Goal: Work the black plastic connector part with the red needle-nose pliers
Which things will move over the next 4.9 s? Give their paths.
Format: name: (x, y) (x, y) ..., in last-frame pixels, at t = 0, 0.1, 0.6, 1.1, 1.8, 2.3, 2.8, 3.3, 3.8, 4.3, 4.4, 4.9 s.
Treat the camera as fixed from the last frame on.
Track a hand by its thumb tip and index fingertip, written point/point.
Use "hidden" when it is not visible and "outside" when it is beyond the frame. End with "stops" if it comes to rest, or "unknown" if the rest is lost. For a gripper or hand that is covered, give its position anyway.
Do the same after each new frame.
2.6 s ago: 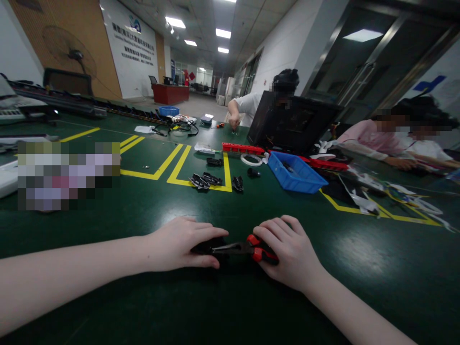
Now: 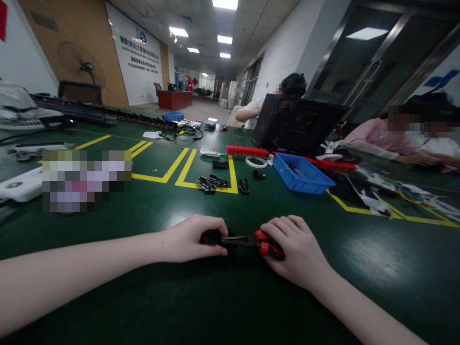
red needle-nose pliers: (257, 242) (257, 242) (260, 235) (260, 233) (259, 237) (260, 232) (260, 242) (257, 242) stops
black plastic connector part: (216, 239) (216, 237) (217, 233) (218, 230) (219, 234) (221, 240) (218, 240) (218, 240) (218, 239) (218, 238) (218, 238) (216, 231)
left hand: (226, 253)/(226, 244) (227, 253)/(226, 244) (230, 243)/(226, 238) (227, 238)/(226, 234) (225, 245)/(235, 218) (227, 250)/(230, 235) (225, 253)/(227, 237) (226, 253)/(229, 236) (227, 252)/(231, 235) (227, 252)/(234, 233) (228, 251)/(237, 225) (228, 245)/(223, 236)
right hand: (266, 245)/(261, 232) (266, 244)/(261, 231) (259, 239)/(261, 223) (260, 239)/(261, 221) (260, 246)/(260, 219) (265, 241)/(258, 216) (264, 252)/(259, 222) (260, 251)/(257, 227) (259, 251)/(255, 228) (259, 251)/(257, 230) stops

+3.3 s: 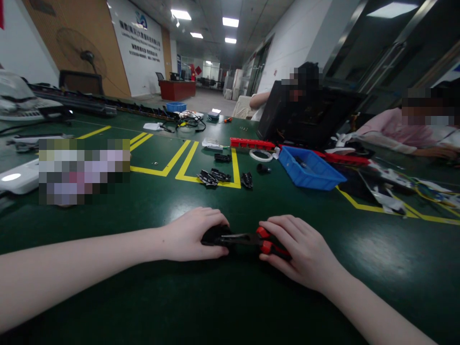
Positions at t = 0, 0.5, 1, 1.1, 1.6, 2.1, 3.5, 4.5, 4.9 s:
black plastic connector part: (218, 238) (218, 237) (217, 236) (218, 236) (215, 229) stops
left hand: (226, 252)/(229, 234) (227, 251)/(232, 233) (228, 251)/(235, 231) (228, 250)/(238, 223) (228, 245)/(223, 235) (226, 245)/(223, 238) (229, 242)/(224, 234) stops

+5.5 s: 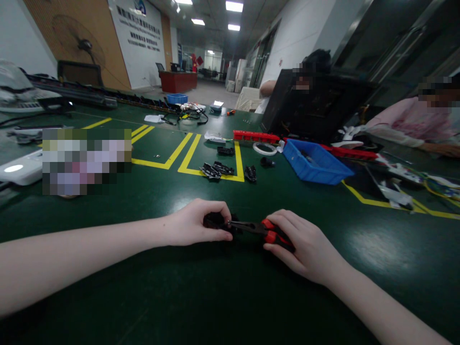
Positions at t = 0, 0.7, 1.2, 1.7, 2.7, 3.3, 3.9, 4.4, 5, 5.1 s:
left hand: (232, 238)/(229, 229) (233, 237)/(229, 228) (232, 236)/(227, 226) (233, 237)/(228, 228) (233, 239)/(226, 229) (232, 238)/(227, 228) (232, 237)/(229, 230) (230, 233)/(229, 230) (228, 218)/(229, 228) (229, 220)/(229, 228)
right hand: (265, 240)/(264, 224) (265, 241)/(263, 225) (266, 243)/(264, 224) (266, 241)/(266, 222) (266, 243)/(267, 221) (265, 244)/(265, 226) (269, 240)/(272, 218) (265, 242)/(267, 220) stops

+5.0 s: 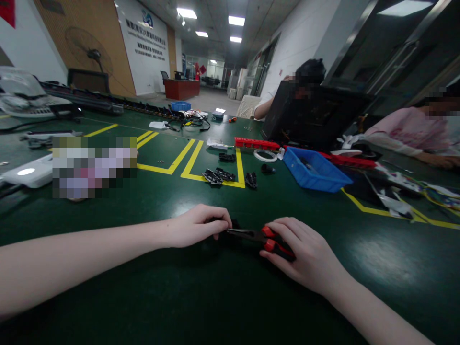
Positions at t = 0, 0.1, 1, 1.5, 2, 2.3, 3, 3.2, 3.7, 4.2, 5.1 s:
left hand: (230, 224)/(230, 234) (231, 226)/(231, 233) (228, 238)/(238, 218) (231, 245)/(243, 218) (228, 243)/(243, 225) (228, 242)/(231, 236) (227, 242)/(228, 236) (228, 243)/(229, 237) (228, 243)/(230, 238) (228, 245)/(230, 239) (230, 248)/(232, 238)
right hand: (264, 249)/(265, 228) (264, 249)/(266, 229) (267, 245)/(268, 229) (268, 246)/(268, 225) (271, 242)/(271, 222) (269, 244)/(269, 223) (266, 248)/(266, 227) (265, 247)/(265, 228) (268, 248)/(268, 226) stops

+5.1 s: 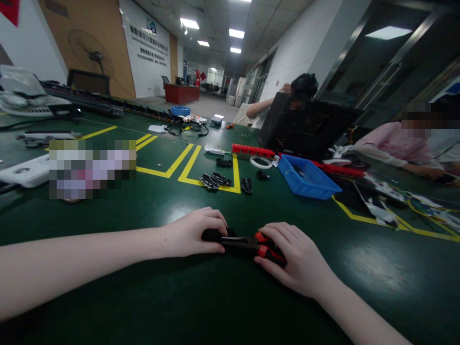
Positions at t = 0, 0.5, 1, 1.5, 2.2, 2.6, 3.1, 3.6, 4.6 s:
left hand: (224, 251)/(226, 242) (226, 247)/(231, 235) (224, 255)/(241, 229) (224, 258)/(237, 234) (225, 255)/(237, 230) stops

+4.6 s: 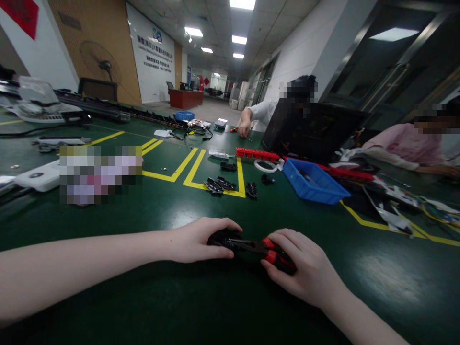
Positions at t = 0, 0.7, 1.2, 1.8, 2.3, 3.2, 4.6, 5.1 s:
red needle-nose pliers: (264, 249) (268, 250) (268, 249) (267, 251) (268, 251) (268, 252) (284, 238) (279, 242)
left hand: (233, 258)/(245, 233) (236, 255)/(244, 242) (236, 257)/(244, 245) (235, 259)/(247, 238) stops
right hand: (267, 257)/(266, 242) (268, 257)/(270, 241) (267, 255)/(270, 240) (266, 258)/(269, 240) (268, 259)/(270, 242) (269, 260)/(269, 244) (283, 247)/(284, 228) (277, 253)/(280, 230)

